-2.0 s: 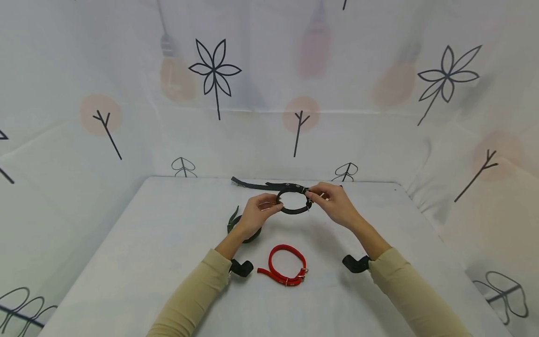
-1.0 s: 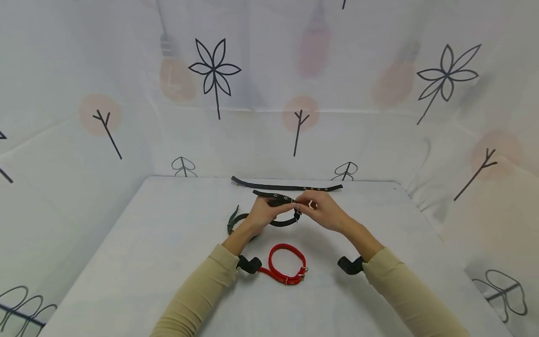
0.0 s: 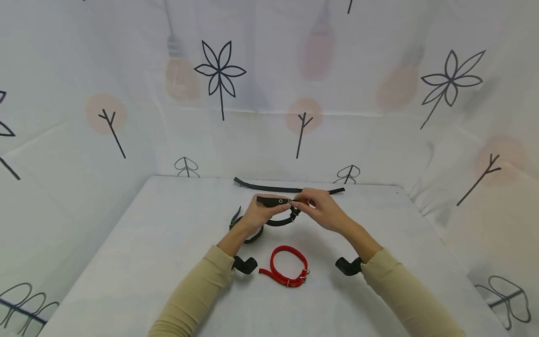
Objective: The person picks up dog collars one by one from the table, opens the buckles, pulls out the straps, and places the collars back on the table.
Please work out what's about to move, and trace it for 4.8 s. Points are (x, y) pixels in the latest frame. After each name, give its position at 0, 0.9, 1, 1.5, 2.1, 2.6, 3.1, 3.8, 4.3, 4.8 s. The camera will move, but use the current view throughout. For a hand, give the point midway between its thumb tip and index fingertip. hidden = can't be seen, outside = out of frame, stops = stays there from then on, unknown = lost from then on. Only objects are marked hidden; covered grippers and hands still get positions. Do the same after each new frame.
left hand: (298, 204) (288, 199) (288, 199) (288, 200) (291, 201) (285, 198) (279, 195) (290, 200) (293, 205) (292, 206)
right hand: (301, 206) (301, 201) (303, 201) (299, 200) (297, 202) (304, 195) (314, 187) (310, 186) (297, 198) (295, 197)

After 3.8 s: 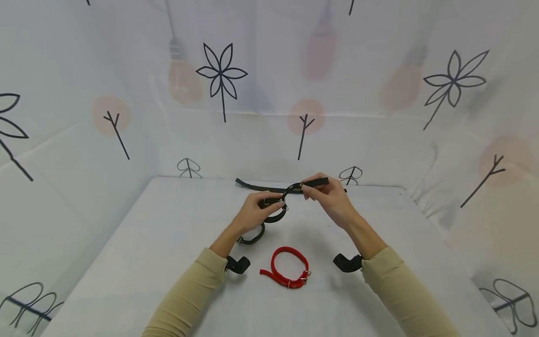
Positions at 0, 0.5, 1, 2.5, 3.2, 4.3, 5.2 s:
left hand: (291, 201) (294, 206) (293, 207) (291, 199) (282, 197) (285, 200) (279, 198)
right hand: (311, 187) (297, 199) (296, 198) (297, 192) (288, 198) (290, 205) (297, 204)

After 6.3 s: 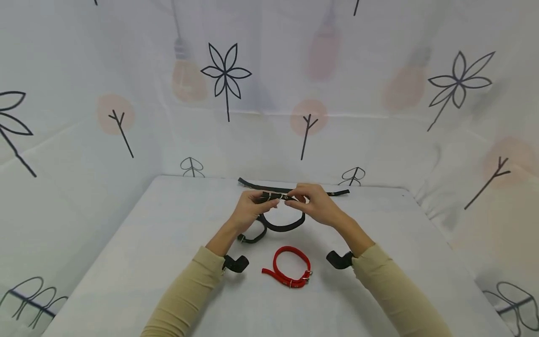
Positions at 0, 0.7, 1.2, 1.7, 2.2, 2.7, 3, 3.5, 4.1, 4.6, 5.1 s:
black dog collar: (282, 211) (282, 211) (283, 212) (281, 226) (283, 211) (292, 198) (294, 196) (294, 193) (292, 197) stops
left hand: (285, 201) (283, 201) (279, 196) (261, 186) (245, 185) (243, 191) (244, 193) (245, 190) (247, 189) (244, 191) (236, 194)
right hand: (293, 203) (299, 203) (304, 203) (316, 195) (334, 191) (346, 190) (349, 193) (348, 193) (342, 196) (344, 199) (355, 202)

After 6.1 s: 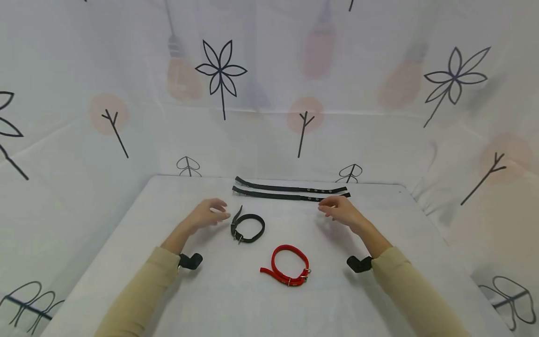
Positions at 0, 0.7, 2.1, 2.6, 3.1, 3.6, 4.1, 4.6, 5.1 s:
dark green dog collar: (248, 227) (248, 227) (253, 221) (261, 209) (264, 205) (267, 204) (267, 209) (273, 218) (277, 205)
left hand: (235, 211) (238, 221) (249, 217) (255, 205) (258, 203) (262, 204) (266, 210) (272, 218) (268, 204)
right hand: (327, 206) (290, 217) (273, 219) (282, 207) (275, 219) (282, 206) (286, 207) (281, 213) (290, 198)

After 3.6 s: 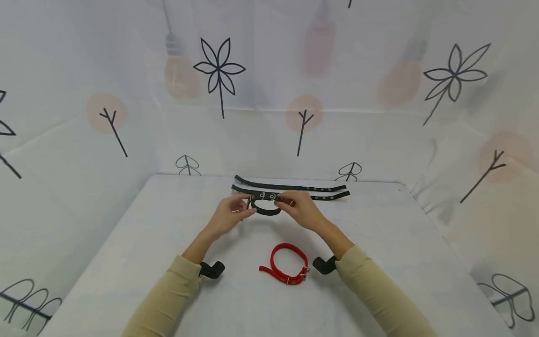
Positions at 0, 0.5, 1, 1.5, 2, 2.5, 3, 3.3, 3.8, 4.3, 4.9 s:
dark green dog collar: (266, 203) (266, 208) (272, 217) (276, 204) (273, 202) (273, 205) (268, 207) stops
left hand: (261, 202) (265, 209) (271, 217) (267, 203) (270, 205) (270, 206) (279, 200) (281, 199) (276, 197) (279, 197) (280, 199)
right hand: (282, 205) (285, 206) (280, 212) (289, 197) (290, 198) (291, 195) (286, 198) (284, 201) (287, 198) stops

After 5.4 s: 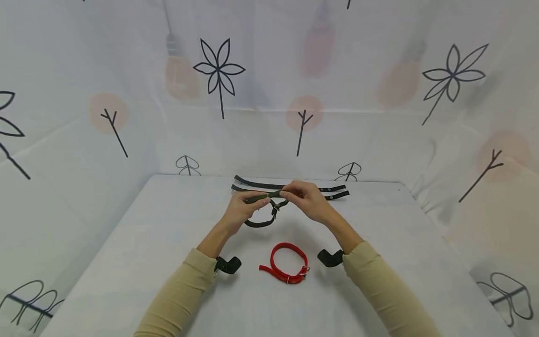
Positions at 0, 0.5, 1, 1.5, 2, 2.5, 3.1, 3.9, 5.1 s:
right hand: (288, 196) (297, 186) (295, 184) (290, 187) (284, 196) (285, 196) (284, 197) (288, 193) (283, 204)

